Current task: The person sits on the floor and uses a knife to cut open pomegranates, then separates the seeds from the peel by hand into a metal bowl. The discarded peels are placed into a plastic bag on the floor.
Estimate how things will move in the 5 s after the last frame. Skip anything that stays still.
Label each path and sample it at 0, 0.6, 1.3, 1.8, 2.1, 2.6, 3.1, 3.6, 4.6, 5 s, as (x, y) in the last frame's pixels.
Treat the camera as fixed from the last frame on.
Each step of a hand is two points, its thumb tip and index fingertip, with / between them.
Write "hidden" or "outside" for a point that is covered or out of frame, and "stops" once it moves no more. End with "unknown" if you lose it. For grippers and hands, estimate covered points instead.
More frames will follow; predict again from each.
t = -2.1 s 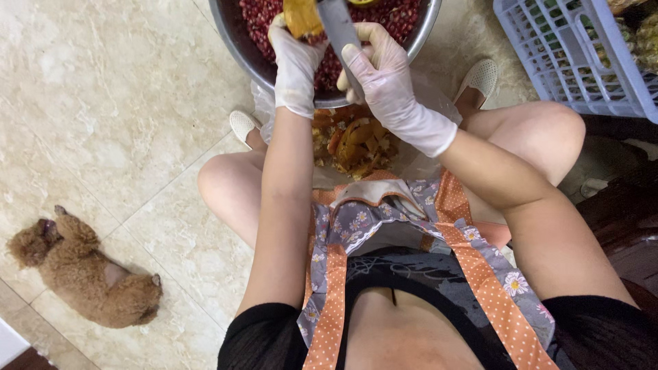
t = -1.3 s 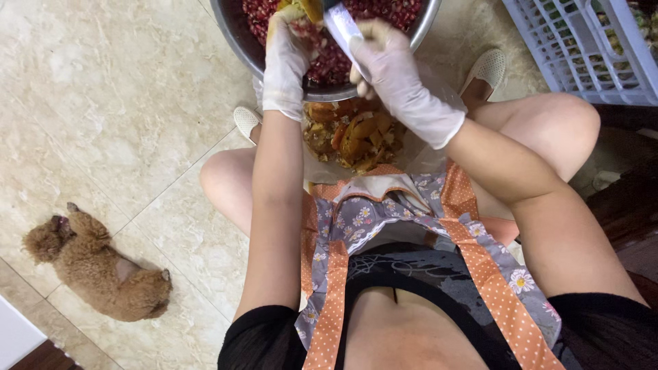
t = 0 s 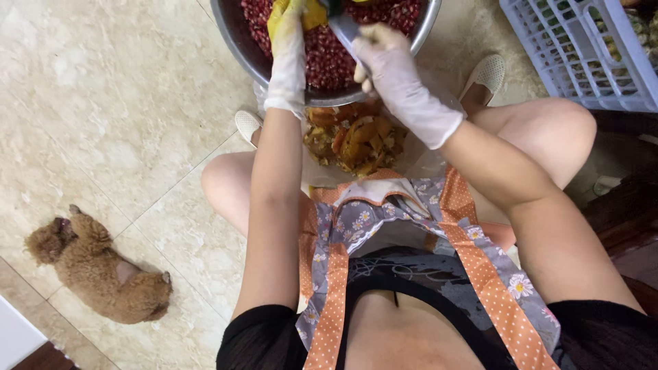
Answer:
black-handled knife: (338, 21) (344, 14) (333, 2) (330, 33) (329, 35) (335, 38) (348, 8) (345, 5) (342, 22) (345, 19)
yellow pomegranate half: (306, 12) (289, 6) (304, 8) (303, 9) (301, 13) (302, 10) (307, 11) (306, 11) (311, 14) outside
left hand: outside (298, 3)/outside outside (283, 2)/outside outside (295, 8)/(300, 4) (299, 7)/(303, 3) (293, 4)/(301, 3) (303, 2)/outside (297, 21)/outside
right hand: (357, 33)/(351, 30) (360, 42)/(353, 48) (337, 46)/(331, 46) (344, 54)/(338, 51) (341, 59)/(336, 52) (348, 55)/(341, 50) (350, 44)/(344, 42) (350, 47)/(344, 42) (355, 43)/(345, 38) (356, 47)/(345, 45)

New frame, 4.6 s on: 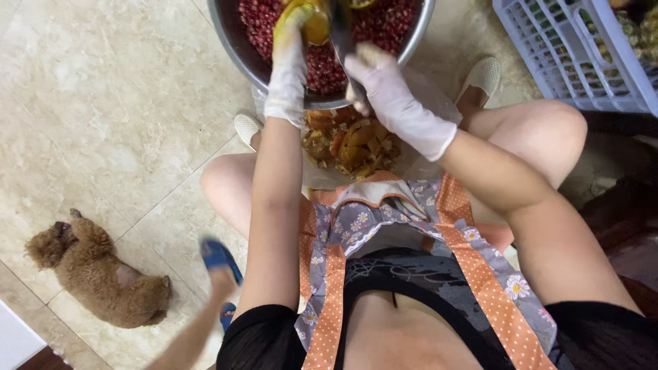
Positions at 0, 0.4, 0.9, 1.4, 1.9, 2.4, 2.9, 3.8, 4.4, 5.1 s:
black-handled knife: (341, 31) (345, 27) (305, 1) outside (324, 49) (343, 18) (335, 52) (327, 57) (339, 47) (355, 16)
yellow pomegranate half: (311, 23) (298, 3) (303, 12) (306, 7) (306, 2) (304, 4) (303, 12) (319, 25) (315, 20) (306, 5)
left hand: (304, 12)/outside (298, 29)/(299, 7) (289, 11)/(309, 1) (298, 14)/(315, 7) (300, 8)/outside (298, 14)/(313, 4) (305, 16)/(317, 6) (299, 13)/(320, 12) (313, 20)/(320, 12) (315, 23)/(318, 15)
right hand: (354, 51)/(345, 46) (355, 55)/(345, 53) (334, 45)/(323, 36) (347, 51)/(340, 41) (343, 74)/(339, 74) (343, 77)/(340, 71) (342, 80)/(336, 80) (336, 88)/(334, 86) (347, 77)/(341, 76) (352, 72)/(345, 68)

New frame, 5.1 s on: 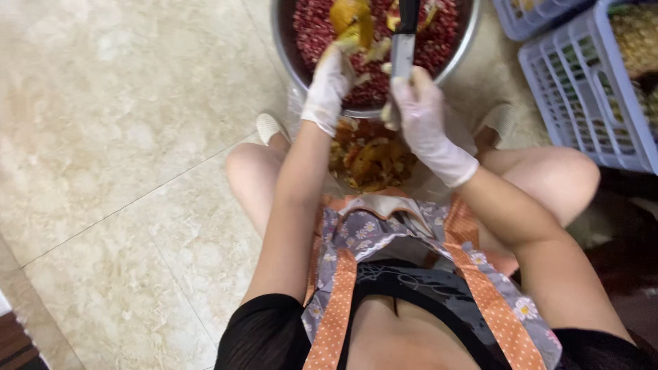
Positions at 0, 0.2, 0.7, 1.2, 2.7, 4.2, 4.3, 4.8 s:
black-handled knife: (404, 36) (384, 59) (386, 55) (408, 19) (453, 79) (496, 90) (504, 84) (501, 87)
yellow pomegranate half: (352, 21) (349, 20) (354, 31) (357, 29) (336, 52) (349, 75) (360, 113) (384, 158)
left hand: (357, 38)/(360, 32) (361, 54)/(362, 38) (362, 27)/(354, 11) (349, 27)/outside (332, 34)/(348, 33) (343, 68)/(354, 61) (368, 113)/(378, 103) (393, 106)/(392, 89)
right hand: (391, 85)/(384, 82) (386, 87)/(381, 86) (391, 82)/(382, 85) (396, 73)/(390, 67) (398, 71)/(399, 68) (442, 66)/(443, 62) (448, 68)/(443, 61) (447, 61)/(432, 59)

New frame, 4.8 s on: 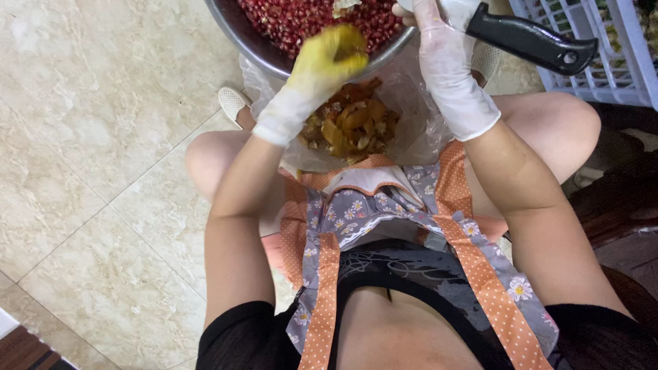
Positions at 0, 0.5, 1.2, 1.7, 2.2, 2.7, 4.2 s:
black-handled knife: (483, 23) outside outside outside stops
pale pomegranate membrane piece: (345, 6) outside (364, 10) (372, 1) (377, 4) (371, 14) (369, 14)
left hand: (364, 61)/(361, 40) outside (355, 3)/outside (355, 7)/(364, 22) (362, 8)/(363, 5) outside outside
right hand: outside outside outside (366, 11)/outside (370, 10)/outside (368, 3)/outside (374, 11)/(379, 1)

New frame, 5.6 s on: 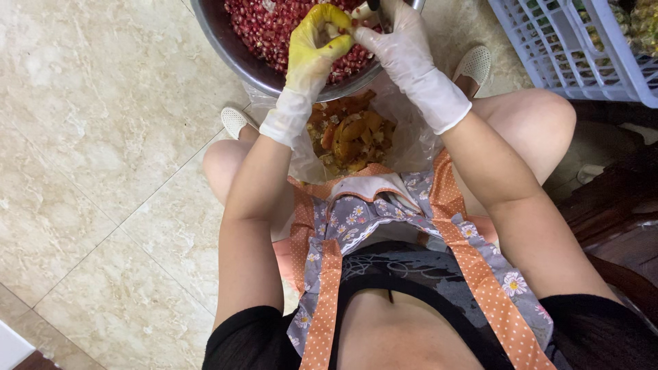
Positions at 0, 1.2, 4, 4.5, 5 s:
black-handled knife: (376, 7) (386, 11) (418, 4) (429, 10) (435, 6)
left hand: (350, 40)/(345, 28) (326, 36)/(339, 9) unknown
right hand: (352, 33)/(358, 19) (363, 24)/outside (395, 24)/(379, 6) (415, 3)/(397, 6) outside

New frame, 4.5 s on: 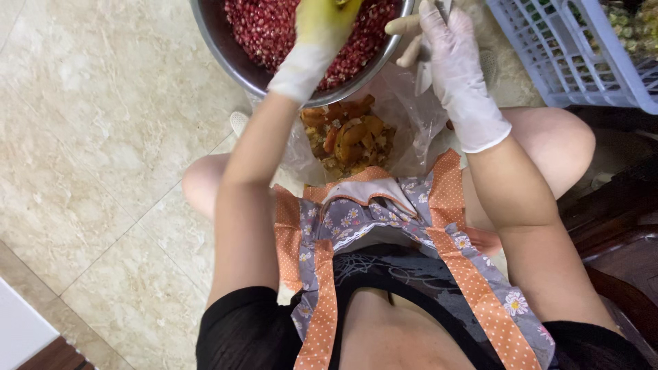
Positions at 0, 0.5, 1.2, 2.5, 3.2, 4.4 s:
black-handled knife: (440, 10) (447, 7) (397, 18) (371, 8) (338, 32) (314, 22)
yellow pomegranate half: hidden hidden (358, 22) (338, 16) (337, 2) (304, 8)
right hand: (426, 3)/(407, 5) outside (366, 22)/(383, 1) (366, 27)/(369, 9) (346, 53)/(344, 61) (319, 55)/(327, 41)

